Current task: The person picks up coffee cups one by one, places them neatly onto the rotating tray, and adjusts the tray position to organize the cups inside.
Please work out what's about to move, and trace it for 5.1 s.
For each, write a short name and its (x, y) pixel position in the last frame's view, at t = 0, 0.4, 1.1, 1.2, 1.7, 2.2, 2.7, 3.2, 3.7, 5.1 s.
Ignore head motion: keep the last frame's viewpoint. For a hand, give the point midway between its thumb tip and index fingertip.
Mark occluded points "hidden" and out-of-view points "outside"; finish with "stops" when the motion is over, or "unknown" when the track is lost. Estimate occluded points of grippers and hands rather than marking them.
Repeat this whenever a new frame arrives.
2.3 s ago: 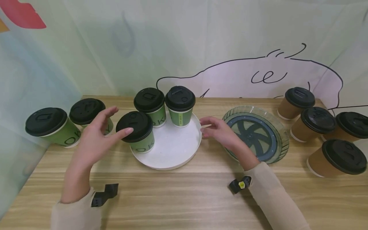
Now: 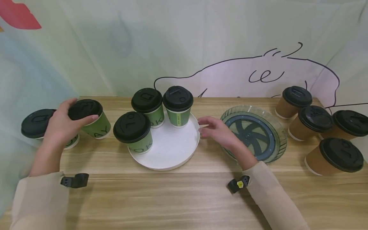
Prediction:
green coffee cup with black lid: (135, 132) (134, 131) (133, 130) (133, 130) (133, 128) (133, 127) (133, 126) (134, 123) (134, 122) (141, 112)
green coffee cup with black lid: (90, 118) (90, 118) (89, 118) (88, 118) (88, 119) (89, 119) (89, 119) (89, 120) hidden (100, 122)
green coffee cup with black lid: (148, 107) (150, 106) (151, 106) (151, 106) (153, 106) (154, 105) (155, 105) (158, 104) (158, 104) (170, 103)
green coffee cup with black lid: (178, 106) (179, 107) (180, 108) (180, 108) (182, 109) (183, 109) (183, 110) (185, 112) (185, 113) (189, 122)

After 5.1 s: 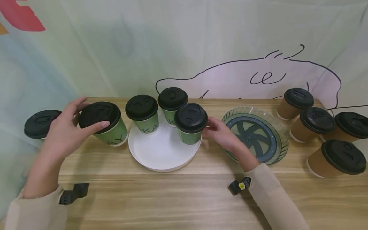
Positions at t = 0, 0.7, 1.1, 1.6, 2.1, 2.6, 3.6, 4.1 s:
green coffee cup with black lid: (144, 114) (147, 111) (149, 110) (151, 108) stops
green coffee cup with black lid: (105, 123) (114, 125) (120, 126) (129, 126) (137, 129) (141, 133) (137, 131) (136, 129)
green coffee cup with black lid: (173, 105) (176, 105) (178, 106) (180, 106) stops
green coffee cup with black lid: (191, 123) (191, 128) (190, 129) (189, 132) (189, 132) stops
left hand: (91, 108) (103, 112) (109, 113) (119, 114) (129, 118) (132, 121) (130, 119) (129, 117)

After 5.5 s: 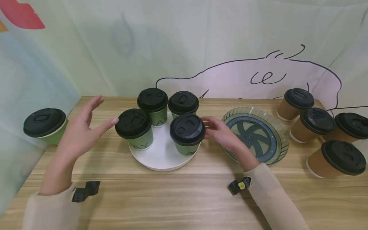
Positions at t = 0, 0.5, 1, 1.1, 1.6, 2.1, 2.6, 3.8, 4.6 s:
green coffee cup with black lid: (154, 107) (154, 107) (155, 106) (156, 107) (157, 106) (157, 106) (159, 106) (162, 105) (165, 105)
green coffee cup with black lid: (136, 128) (136, 129) (136, 128) (136, 128) (136, 126) (136, 126) (137, 124) (137, 121) (139, 120)
green coffee cup with black lid: (183, 107) (183, 107) (184, 108) (184, 109) (185, 110) (186, 111) (186, 112) (188, 115) (189, 117)
green coffee cup with black lid: (187, 134) (187, 134) (186, 136) (186, 136) (186, 137) (184, 138) (183, 140) (179, 142) (177, 143)
left hand: (103, 107) (85, 106) (70, 106) (67, 107) (51, 110) (42, 116) (39, 120) (34, 122) (32, 122)

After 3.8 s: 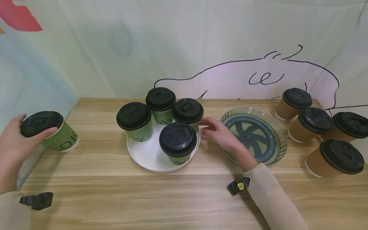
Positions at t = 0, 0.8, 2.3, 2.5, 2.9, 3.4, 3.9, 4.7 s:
green coffee cup with black lid: (161, 105) (163, 106) (165, 105) (166, 105) stops
green coffee cup with black lid: (49, 131) (49, 131) (50, 131) (50, 131) (51, 130) (56, 126) (63, 123) (72, 124)
green coffee cup with black lid: (187, 115) (188, 118) (189, 119) (189, 119) (189, 120) (189, 121) (189, 123) (189, 125)
green coffee cup with black lid: (178, 142) (176, 144) (173, 145) (173, 146) (171, 146) (171, 147) (169, 147) (167, 148)

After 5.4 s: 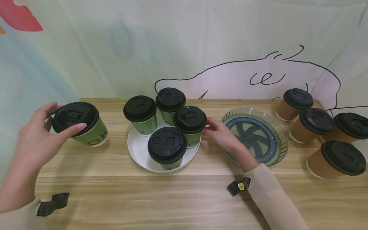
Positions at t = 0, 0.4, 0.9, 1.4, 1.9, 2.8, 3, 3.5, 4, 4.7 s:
green coffee cup with black lid: (170, 105) (171, 106) (172, 106) (172, 106) (175, 106) (175, 107) stops
green coffee cup with black lid: (141, 115) (142, 115) (143, 114) (143, 114) (145, 111) (145, 111) stops
green coffee cup with black lid: (80, 123) (84, 123) (90, 125) (98, 126) (106, 128) (120, 129) (121, 129) (124, 129) (124, 128) (127, 131)
green coffee cup with black lid: (190, 125) (190, 126) (189, 127) (190, 128) (189, 130) (188, 132) stops
green coffee cup with black lid: (167, 148) (166, 148) (165, 149) (164, 148) (160, 149) (158, 150) (157, 149) stops

